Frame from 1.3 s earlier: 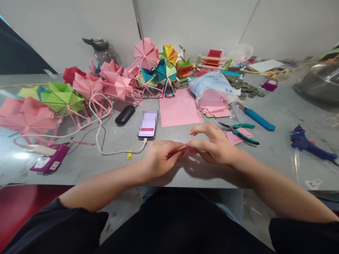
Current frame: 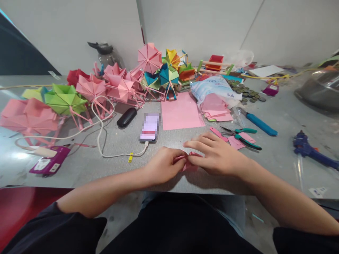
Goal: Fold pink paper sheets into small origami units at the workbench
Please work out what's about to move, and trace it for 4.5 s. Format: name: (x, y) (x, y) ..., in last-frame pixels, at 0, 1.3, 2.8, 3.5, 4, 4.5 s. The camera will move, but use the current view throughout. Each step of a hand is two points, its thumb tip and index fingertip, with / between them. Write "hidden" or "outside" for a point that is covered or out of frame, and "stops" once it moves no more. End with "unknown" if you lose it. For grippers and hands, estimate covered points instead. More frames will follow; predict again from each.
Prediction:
folded pink origami paper: (188, 162) (181, 159) (185, 155) (183, 148) (185, 147) (182, 155)
left hand: (183, 161)/(182, 171) (185, 162)/(186, 171) (186, 157)/(181, 167) (185, 155)/(179, 157) (182, 154)/(179, 153) (182, 155)/(177, 153)
right hand: (194, 157)/(192, 160) (189, 154)/(185, 156) (189, 151)/(191, 157) (190, 142)/(198, 150) (189, 152)/(191, 151) (195, 143)/(199, 149)

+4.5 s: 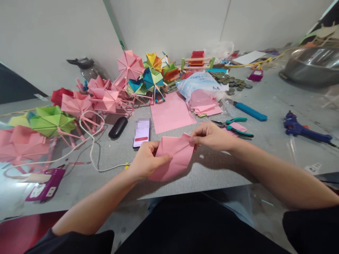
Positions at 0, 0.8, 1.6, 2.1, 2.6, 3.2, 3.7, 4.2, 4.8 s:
folded pink origami paper: (174, 157) (173, 164) (171, 158) (190, 132) (192, 130) (181, 129) (181, 133) (182, 138) (178, 136)
left hand: (174, 157)/(171, 155) (175, 159)/(172, 156) (173, 151)/(173, 142) (175, 151)/(173, 142) (186, 156)/(180, 162) (172, 152)/(169, 158) (171, 153)/(166, 162) (169, 154)/(164, 163) (168, 154)/(167, 160)
right hand: (185, 143)/(191, 148) (186, 127)/(181, 135) (186, 147)/(177, 150) (180, 143)/(181, 145) (176, 147)/(177, 148) (200, 121)/(198, 110) (202, 122)/(202, 116) (195, 133)/(187, 124) (195, 138)/(181, 137)

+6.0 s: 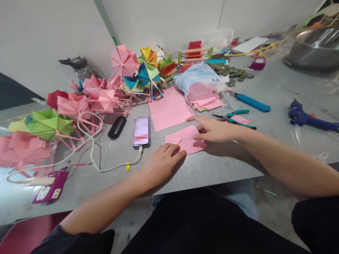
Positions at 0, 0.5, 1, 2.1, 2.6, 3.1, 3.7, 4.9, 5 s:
left hand: (177, 158)/(185, 155) (185, 167)/(190, 155) (187, 170)/(192, 155) (191, 175)/(193, 153) (191, 177)/(185, 154) (192, 175)/(184, 149) (192, 173)/(184, 146) (190, 169)/(188, 150) (190, 171)/(189, 150)
right hand: (193, 140)/(185, 124) (206, 159)/(195, 148) (199, 151)/(192, 147) (192, 148)/(179, 132) (190, 148)/(178, 137) (188, 149)/(180, 142) (189, 149)/(178, 142) (190, 142)/(187, 140) (190, 143)/(185, 139)

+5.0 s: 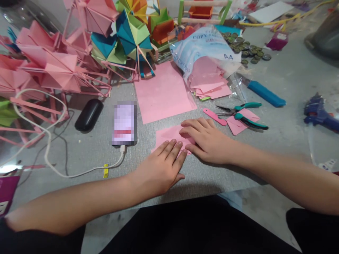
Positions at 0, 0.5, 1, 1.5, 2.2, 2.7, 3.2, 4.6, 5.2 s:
folded pink origami paper: (176, 139) (177, 140) (179, 139) (177, 141) (176, 140) (180, 136) (180, 131) (178, 142) (177, 145)
left hand: (184, 175)/(184, 150) (181, 173)/(186, 151) (184, 183)/(187, 153) (187, 183)/(187, 152) (184, 181)/(189, 153) (170, 146)/(173, 140) (172, 142)/(168, 151) (178, 159)/(178, 156) (160, 151)/(175, 140)
right hand: (186, 143)/(180, 136) (188, 149)/(177, 129) (198, 131)/(183, 121) (185, 149)/(175, 139) (189, 137)/(191, 138) (196, 130)/(194, 135) (186, 152)/(182, 124) (199, 156)/(186, 168) (196, 161)/(187, 171)

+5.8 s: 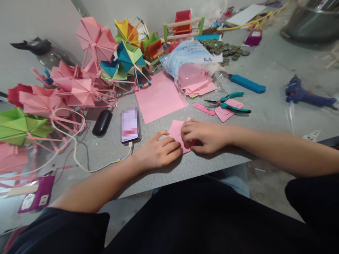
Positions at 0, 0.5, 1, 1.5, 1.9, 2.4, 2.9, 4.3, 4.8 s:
folded pink origami paper: (179, 135) (179, 136) (180, 135) (181, 139) stops
left hand: (179, 152)/(181, 158) (175, 145)/(181, 146) (180, 142)/(179, 138) (178, 142)/(179, 133) (177, 142)/(178, 131) (178, 141)/(173, 142) (180, 147)/(180, 147) (180, 145)/(180, 145) (180, 146)/(179, 143)
right hand: (191, 148)/(190, 150) (190, 146)/(190, 149) (189, 153)/(194, 151) (191, 158)/(198, 153) (191, 157)/(197, 149) (188, 156)/(197, 151) (188, 156)/(196, 148) (188, 158)/(194, 146) (188, 158)/(194, 146)

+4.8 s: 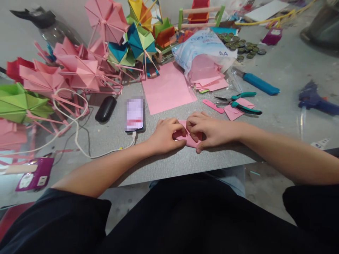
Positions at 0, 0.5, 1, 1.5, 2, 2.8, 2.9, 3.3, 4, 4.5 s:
folded pink origami paper: (188, 136) (185, 133) (185, 132) (185, 132) (185, 132) (190, 133) (188, 129) (185, 131) (189, 138) (191, 140)
left hand: (185, 141)/(183, 138) (172, 138)/(179, 144) (183, 154)/(193, 147) (184, 155)/(195, 149) (186, 156)/(193, 149) (181, 136)/(181, 137) (180, 134)/(181, 134) (181, 137)/(181, 136) (183, 137)/(192, 133) (190, 138)/(192, 139)
right hand: (192, 153)/(199, 142) (191, 152)/(200, 142) (192, 151)/(198, 140) (189, 142)/(196, 135) (187, 136)/(191, 126) (190, 117)/(194, 116) (190, 137)/(192, 125) (192, 130)/(189, 132) (198, 133)/(191, 137) (197, 134)/(193, 139)

